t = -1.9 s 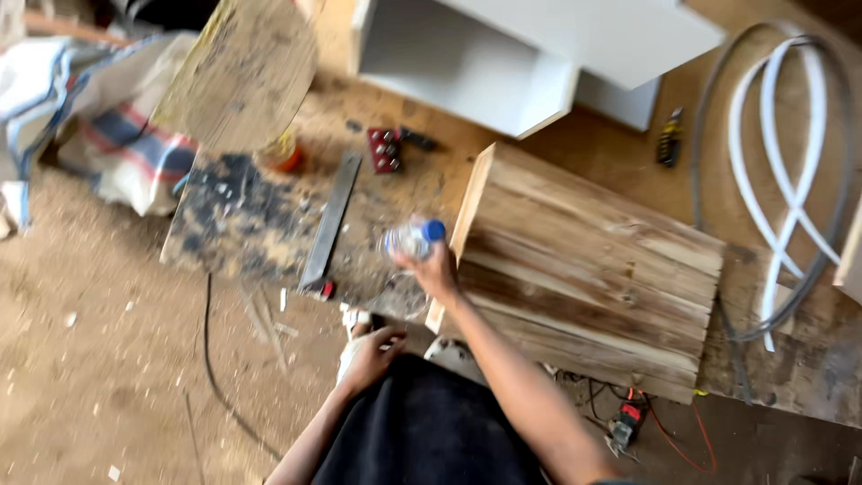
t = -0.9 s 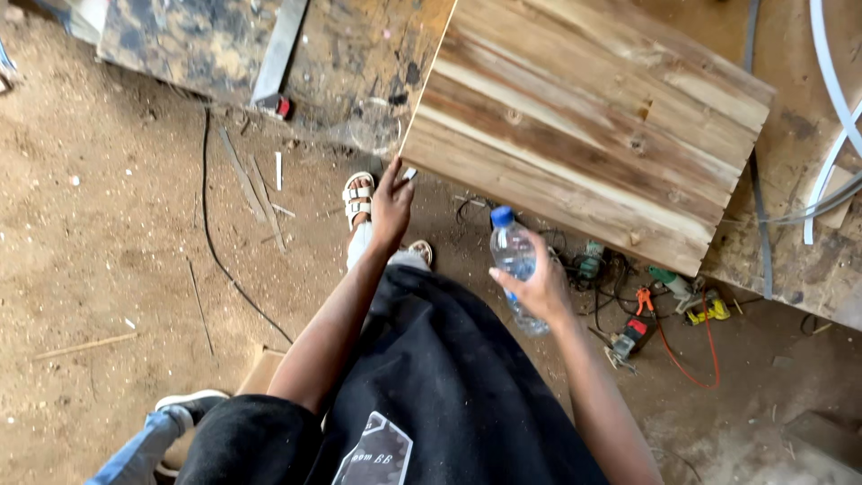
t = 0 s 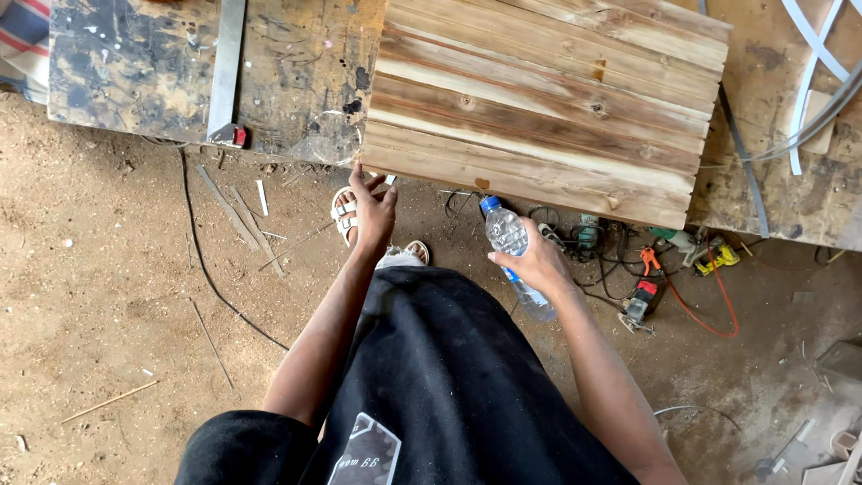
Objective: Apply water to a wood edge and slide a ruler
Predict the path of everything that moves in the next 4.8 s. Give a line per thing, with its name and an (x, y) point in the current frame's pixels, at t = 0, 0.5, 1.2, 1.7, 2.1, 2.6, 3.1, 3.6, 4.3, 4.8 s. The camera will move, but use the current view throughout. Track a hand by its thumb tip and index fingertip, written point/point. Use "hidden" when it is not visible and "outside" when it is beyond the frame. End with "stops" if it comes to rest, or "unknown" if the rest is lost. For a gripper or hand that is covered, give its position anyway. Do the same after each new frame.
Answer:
clear plastic water bottle with blue cap: (517, 257) (513, 254) (447, 232) (501, 251) (549, 267) (598, 283) (645, 290) (670, 297) (668, 290) (419, 137)
left hand: (394, 190)/(358, 162) (383, 189)/(359, 160) (347, 228)/(338, 210) (358, 220)/(352, 205) (365, 209)/(362, 195) (368, 210)/(365, 197) (369, 218)/(365, 203) (366, 224)/(362, 210) (340, 221)/(334, 208) (268, 147)/(228, 135)
right hand: (494, 252)/(519, 221) (491, 252)/(518, 217) (417, 229)/(444, 186) (473, 251)/(501, 215) (527, 259)/(555, 231) (579, 274)/(606, 252) (632, 277)/(662, 261) (656, 281)/(691, 271) (649, 268)/(683, 263) (394, 155)/(414, 105)

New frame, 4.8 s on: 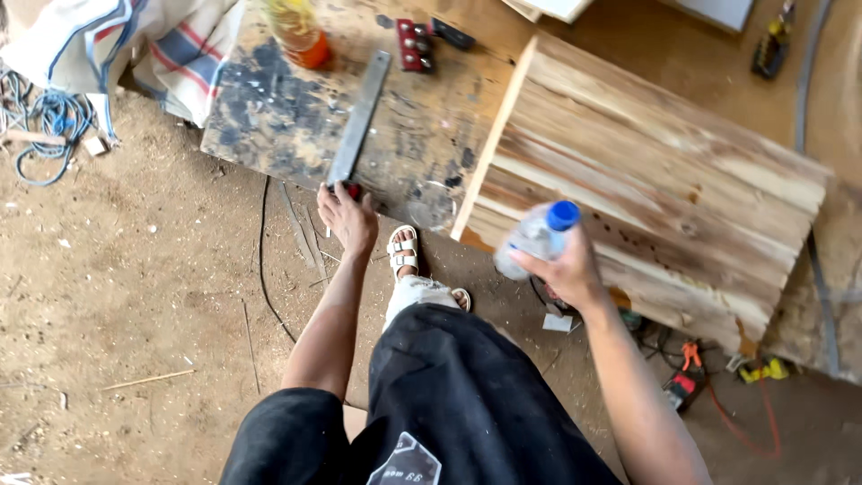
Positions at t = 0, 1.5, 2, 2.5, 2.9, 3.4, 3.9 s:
steel ruler with red stop: (360, 123) (575, 270) (605, 285) (599, 286) (598, 285) (596, 287) (590, 282)
left hand: (370, 198)/(339, 182) (518, 267)/(498, 260) (548, 265)/(518, 256) (550, 268)/(519, 255) (551, 271)/(519, 255) (552, 270)/(522, 254) (544, 264)/(520, 255)
right hand: (508, 254)/(535, 212) (587, 291)/(571, 268) (621, 311)/(606, 294) (627, 309)/(607, 288) (629, 310)/(608, 290) (629, 310)/(608, 289) (622, 309)/(603, 284)

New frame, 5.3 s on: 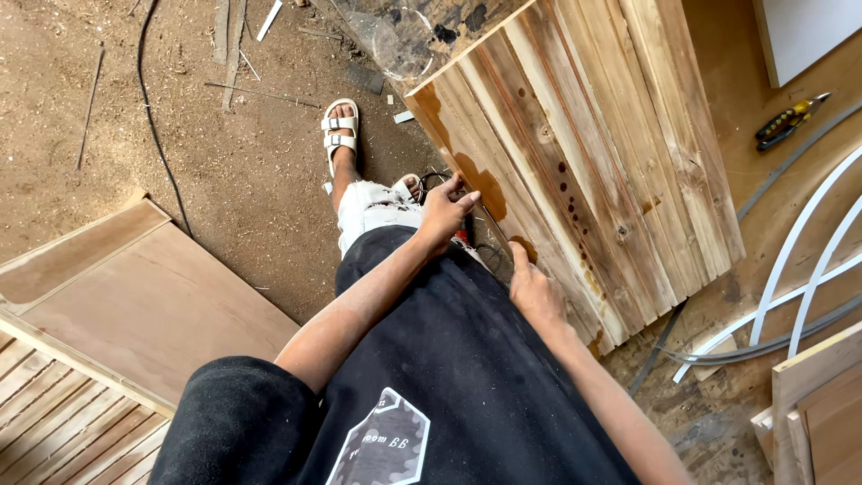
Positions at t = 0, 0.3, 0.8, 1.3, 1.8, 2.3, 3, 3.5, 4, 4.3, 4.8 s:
left hand: (482, 189)/(461, 173) (490, 197)/(465, 171) (490, 196)/(469, 166) (475, 203)/(462, 170) (477, 201)/(463, 166) (475, 189)/(458, 159) (481, 176)/(458, 153) (474, 188)/(451, 163) stops

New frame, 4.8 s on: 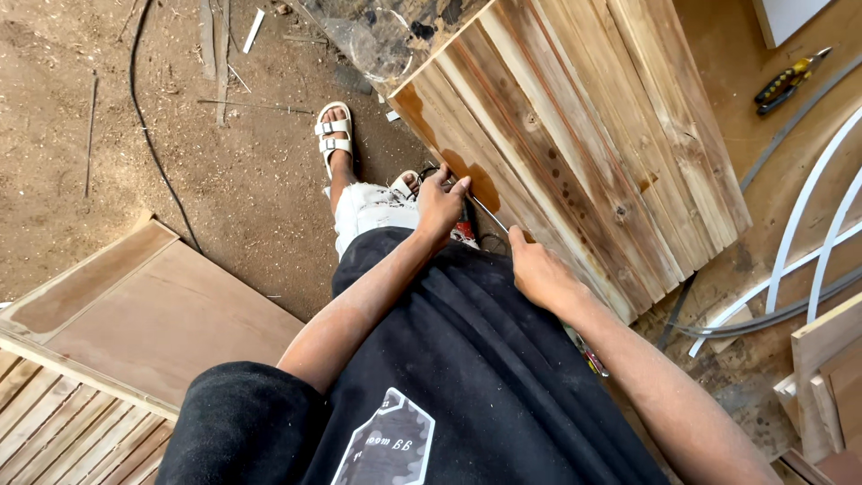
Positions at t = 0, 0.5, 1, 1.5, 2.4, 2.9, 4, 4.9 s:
steel ruler with red stop: (506, 232) (507, 235) (500, 230) (516, 242) (512, 231) (513, 233) hidden (467, 176)
left hand: (467, 174)/(444, 161) (471, 174)/(448, 160) (471, 171)/(447, 157) (467, 173)/(436, 156) (470, 180)/(428, 141) (466, 181)/(427, 143) (468, 161)/(429, 138) (446, 168)/(428, 147)
right hand: (524, 260)/(516, 240) (522, 262)/(515, 247) (511, 257)/(508, 247) (517, 258)/(517, 242) (538, 246)/(522, 244) (543, 249)/(532, 244) (481, 172)/(474, 177) (438, 132)/(460, 149)

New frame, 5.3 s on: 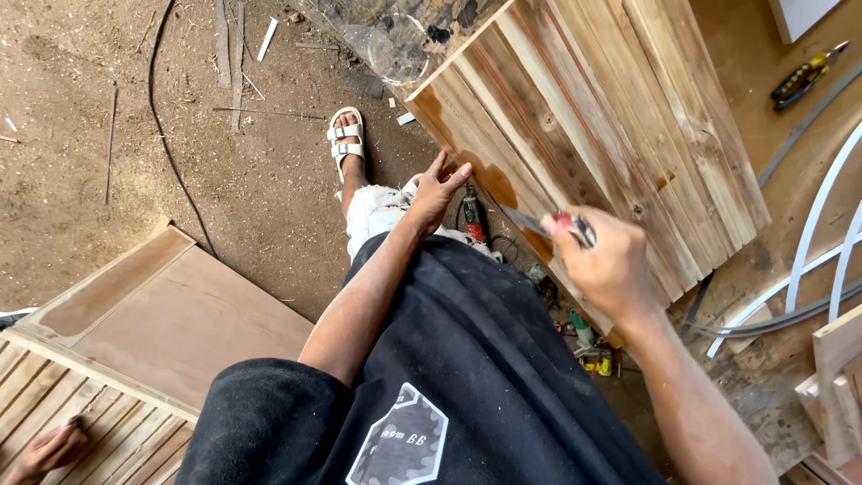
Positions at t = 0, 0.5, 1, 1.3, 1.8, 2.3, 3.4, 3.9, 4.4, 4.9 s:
steel ruler with red stop: (529, 224) (514, 212) (480, 170) (481, 156) (462, 149) (458, 142) (449, 144) (449, 142) (458, 151) (464, 151)
left hand: (471, 163)/(444, 148) (474, 161)/(445, 146) (479, 162)/(449, 141) (473, 176)/(449, 150) (494, 183)/(443, 150) (492, 179)/(468, 156) (492, 183)/(444, 155) stops
right hand: (555, 223)/(560, 233) (509, 199)/(524, 213) (456, 143)/(472, 149) (448, 114)/(474, 127) (438, 94)/(449, 104) (432, 86)/(434, 92) (383, 51)/(411, 80) (380, 53)/(396, 88) (384, 62)/(402, 83) (391, 67)/(402, 95)

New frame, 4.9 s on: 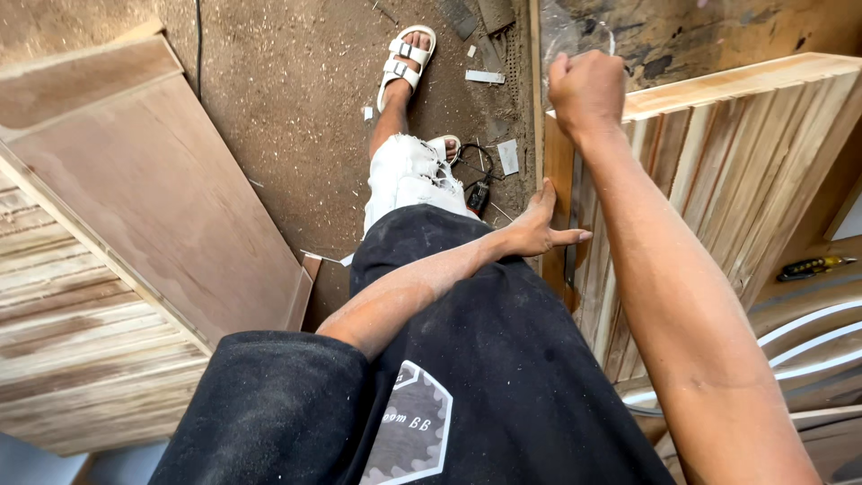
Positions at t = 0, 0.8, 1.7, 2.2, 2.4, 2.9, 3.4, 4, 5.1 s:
clear plastic water bottle with blue cap: hidden outside outside outside (708, 247) (543, 252) (535, 231) (532, 259) (518, 298)
steel ruler with red stop: (575, 189) (575, 185) (572, 187) (557, 184) (550, 183) hidden hidden hidden hidden
left hand: (587, 237)/(544, 177) (592, 241)/(543, 180) (589, 231)/(543, 177) (583, 91)/(558, 70) (571, 95)/(559, 91) (575, 100)/(546, 98) (596, 114)/(557, 99) (597, 115)/(555, 93) (589, 104)/(546, 82)
right hand: (562, 58)/(556, 97) (541, 74)/(546, 81) outside (792, 60)/outside (641, 239)/(707, 217) (514, 255)/(554, 234) (525, 206)/(543, 220) (537, 230)/(539, 250) (538, 265)/(528, 293)

